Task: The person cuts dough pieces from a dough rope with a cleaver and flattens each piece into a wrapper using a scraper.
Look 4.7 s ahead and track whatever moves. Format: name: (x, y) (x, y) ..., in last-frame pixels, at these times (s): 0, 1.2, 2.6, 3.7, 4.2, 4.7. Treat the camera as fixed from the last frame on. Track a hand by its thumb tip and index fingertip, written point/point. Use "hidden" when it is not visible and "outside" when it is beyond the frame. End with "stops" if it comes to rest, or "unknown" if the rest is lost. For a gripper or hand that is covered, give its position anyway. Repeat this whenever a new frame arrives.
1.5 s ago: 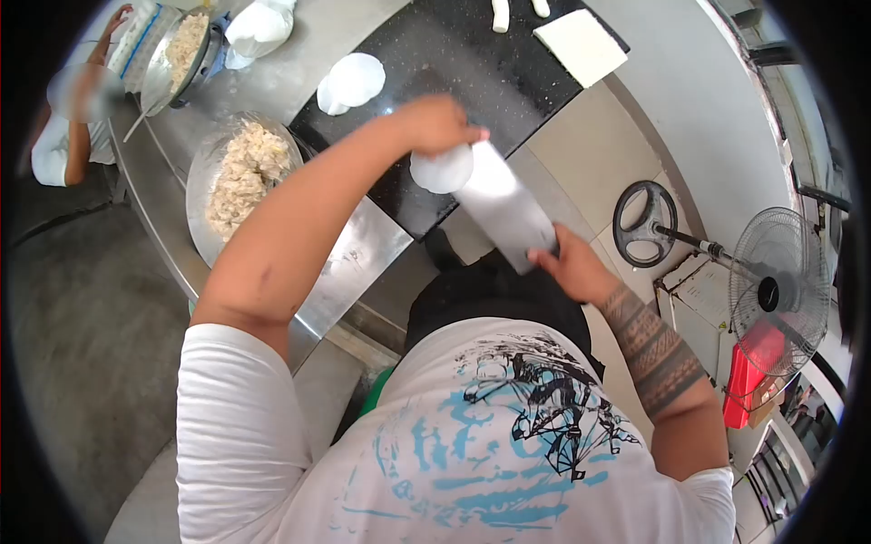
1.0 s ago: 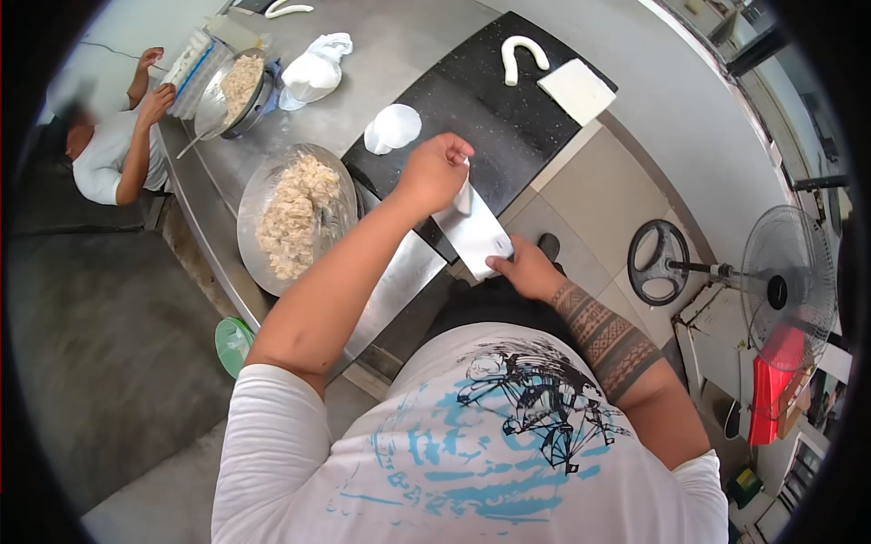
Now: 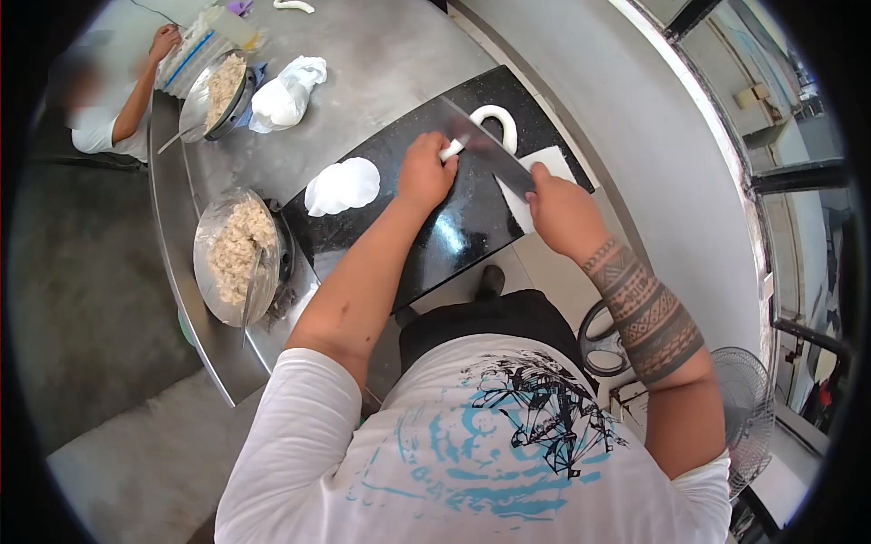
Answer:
steel cleaver: (487, 147) (454, 330) (419, 269) (421, 277) (416, 281) (452, 257)
white dough rope: (495, 112) (377, 213) stops
left hand: (456, 159)/(443, 148) (378, 306)/(382, 283) (429, 249)/(452, 211) (434, 273)/(465, 234) (427, 272)/(456, 230) (450, 216)/(449, 177)
right hand: (534, 194)/(539, 184) (445, 372)/(455, 369) (429, 308)/(450, 287) (423, 316)/(447, 298) (417, 318)/(439, 298) (461, 294)/(484, 280)

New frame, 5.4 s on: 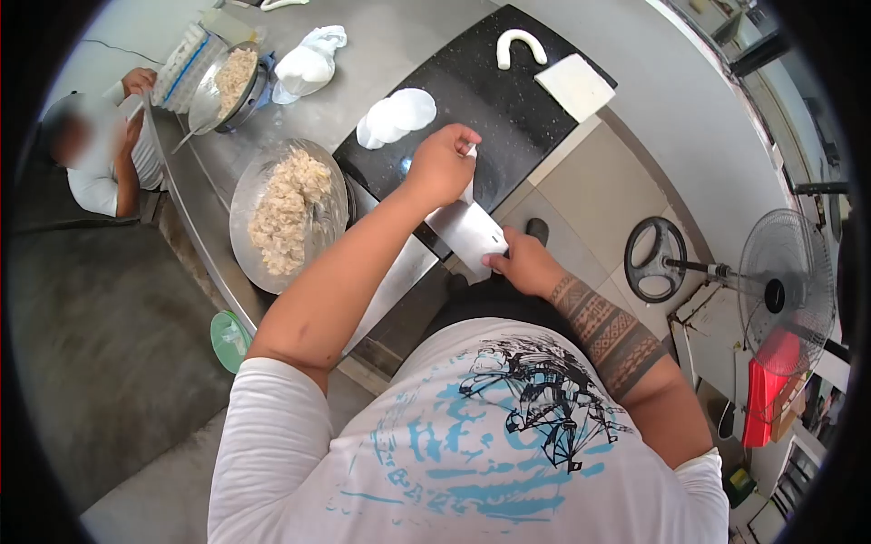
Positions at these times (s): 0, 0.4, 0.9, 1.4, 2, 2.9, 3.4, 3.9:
steel cleaver: (468, 234) (522, 178) (530, 38) (500, 14) (566, 190) (496, 200) (499, 208) (507, 217)
white dough piece / round wrapper: (468, 180) (416, 101) stops
white dough piece / round wrapper: hidden hidden hidden (462, 61) (454, 205) stops
left hand: (470, 159)/(474, 141) (394, 97)/(390, 84) (499, 63)/(487, 57) (479, 59)/(467, 49) (447, 207)/(452, 198) (492, 150)/(478, 93) (513, 196)/(524, 147) (519, 211)/(544, 164)
right hand: (489, 256)/(507, 244) (555, 216)/(564, 208) (575, 71)/(580, 66) (546, 40)/(546, 37) (569, 229)/(568, 240) (523, 236)/(527, 215) (524, 236)/(529, 212) (519, 246)/(535, 229)

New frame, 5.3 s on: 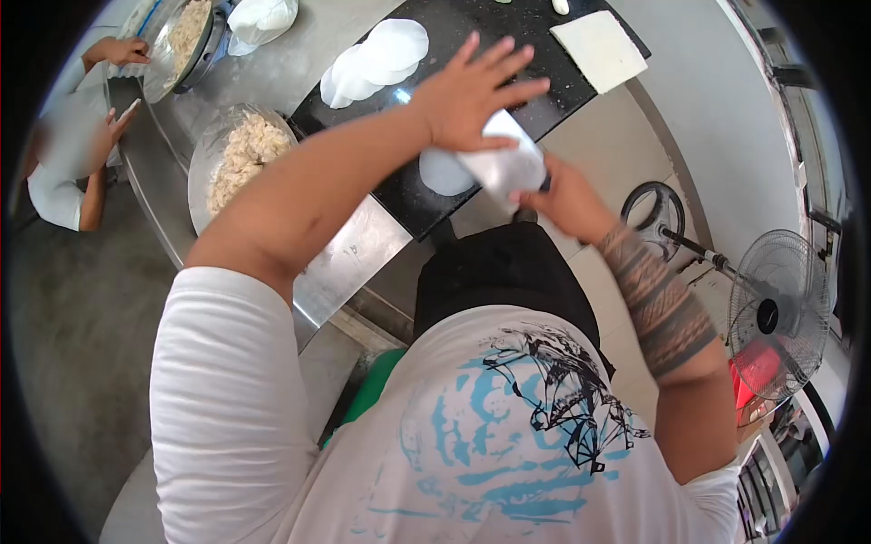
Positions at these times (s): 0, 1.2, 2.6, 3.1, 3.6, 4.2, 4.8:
steel cleaver: (499, 156) (453, 201) outside (591, 136) (580, 229) (476, 189) (495, 144)
white dough piece / round wrapper: (445, 170) (442, 151) (409, 35) stops
white dough piece / round wrapper: hidden hidden outside (443, 176) hidden hidden (455, 164)
left hand: (514, 145)/(545, 90) (441, 127)/(445, 96) outside (438, 183)/(441, 171) (513, 195)/(520, 129) (489, 162)/(503, 101) (502, 122)/(519, 70)
right hand: (516, 199)/(531, 171) (470, 239)/(494, 220) outside (594, 184)/(590, 194) (572, 281)/(573, 282) (502, 226)/(505, 198) (515, 179)/(529, 147)

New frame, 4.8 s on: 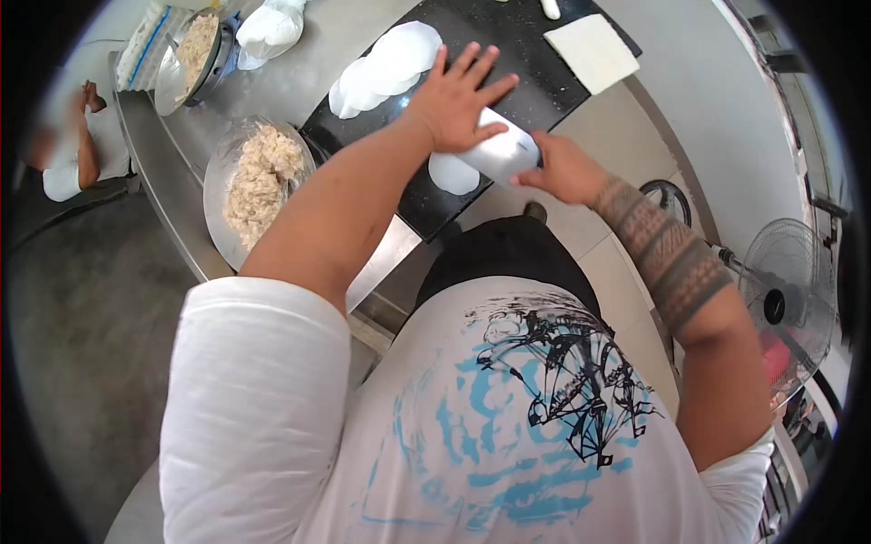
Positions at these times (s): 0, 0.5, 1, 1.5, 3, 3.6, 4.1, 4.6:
steel cleaver: (497, 147) (509, 146) (528, 136) (519, 121) (503, 113) (549, 141) (618, 69) outside
white dough rope: (548, 7) (548, 7) (548, 7) (548, 7) (548, 7) (548, 7) (548, 7) outside
white dough piece / round wrapper: (453, 171) (453, 171) (453, 171) (453, 171) (461, 164) (477, 35) (421, 28) (421, 28)
left hand: (502, 127)/(516, 76) (515, 146)/(543, 90) (536, 130)/(563, 77) unknown
right hand: (517, 179)/(528, 149) (526, 187)/(539, 160) (542, 184)/(554, 159) (535, 160)/(547, 135) (519, 166)/(540, 156) (588, 194)/(593, 177) (637, 127)/(633, 119) (585, 28)/(583, 18)

